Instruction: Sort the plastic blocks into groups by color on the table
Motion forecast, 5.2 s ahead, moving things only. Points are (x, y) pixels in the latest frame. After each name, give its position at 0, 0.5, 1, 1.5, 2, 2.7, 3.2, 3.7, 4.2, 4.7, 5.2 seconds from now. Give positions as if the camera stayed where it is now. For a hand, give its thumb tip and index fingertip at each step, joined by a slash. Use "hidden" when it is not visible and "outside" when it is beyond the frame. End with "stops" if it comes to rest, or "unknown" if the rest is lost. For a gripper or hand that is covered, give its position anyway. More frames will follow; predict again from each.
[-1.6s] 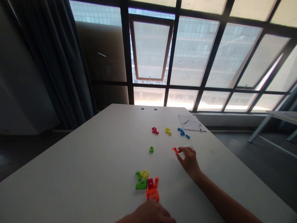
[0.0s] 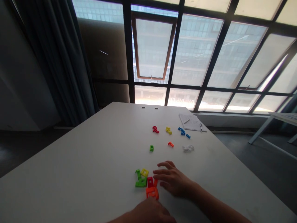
orange straight block: (155, 182) (168, 156) (174, 151) (170, 148) (172, 146) stops
red rectangular block: (150, 181) (150, 181) (150, 181) (150, 181) (150, 181) (150, 181) (158, 171) (162, 150) (155, 132) stops
right hand: (161, 184)/(153, 179) (173, 158)/(171, 156) (178, 152)/(177, 153) (169, 160)/(167, 152) (172, 155)/(170, 150) (162, 184)/(153, 179) (164, 177)/(157, 175) (164, 158)/(160, 150) (158, 138)/(154, 133) (158, 140)/(156, 139) (166, 172)/(163, 176)

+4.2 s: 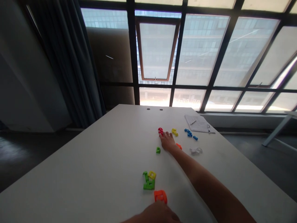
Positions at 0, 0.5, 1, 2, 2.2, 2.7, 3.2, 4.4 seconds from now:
orange angled block: (163, 195) (163, 195) (163, 195) (172, 162) (174, 157) (181, 149) stops
orange L-shaped block: (156, 196) (156, 196) (156, 196) (156, 196) (156, 196) (156, 196) (157, 187) (179, 152)
right hand: (164, 139)/(160, 134) (165, 141)/(162, 140) (174, 175)/(170, 179) (179, 168)/(172, 162) (179, 167)/(174, 163) (183, 160)/(180, 154) (165, 199)/(156, 192) (181, 163)/(175, 158)

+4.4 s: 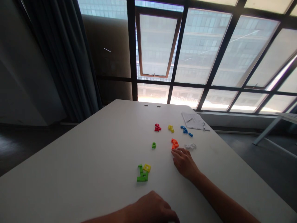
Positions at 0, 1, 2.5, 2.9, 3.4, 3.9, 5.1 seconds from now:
yellow square block: (147, 167) (148, 167) (170, 130) stops
green angled block: (145, 175) (145, 175) (145, 175) (145, 175) (155, 162) (156, 142) (156, 142)
green bent block: (141, 168) (141, 168) (141, 168) (141, 168) (141, 168) (141, 168) (157, 149)
right hand: (175, 158)/(170, 153) (155, 187)/(148, 168) (166, 135)/(168, 132) (151, 167)/(147, 169) (162, 171)/(155, 165) (159, 149)/(156, 142) (158, 155)/(155, 154)

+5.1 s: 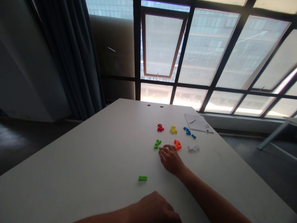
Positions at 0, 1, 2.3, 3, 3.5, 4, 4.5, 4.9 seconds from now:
green straight block: (143, 178) (145, 170) (157, 149) stops
left hand: outside outside (170, 220)/(173, 220) (152, 208)/(156, 170) (152, 201)/(156, 169) unknown
right hand: (161, 156)/(158, 155) (153, 175)/(147, 174) (164, 163)/(160, 164) (163, 202)/(162, 169) stops

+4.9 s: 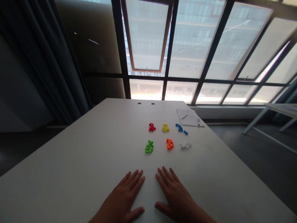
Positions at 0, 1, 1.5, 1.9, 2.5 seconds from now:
bunch of blue blocks: (180, 128) (180, 128) (180, 128) (178, 126) (163, 125)
bunch of white blocks: (186, 146) (186, 146) (186, 146) (186, 146) (176, 148)
left hand: (141, 211)/(146, 178) (142, 208)/(147, 177) (153, 168)/(151, 145) (152, 126)/(148, 121) unknown
right hand: (157, 207)/(154, 176) (160, 202)/(155, 177) (184, 140)/(189, 130) (177, 129)/(178, 123) (163, 126)/(162, 125)

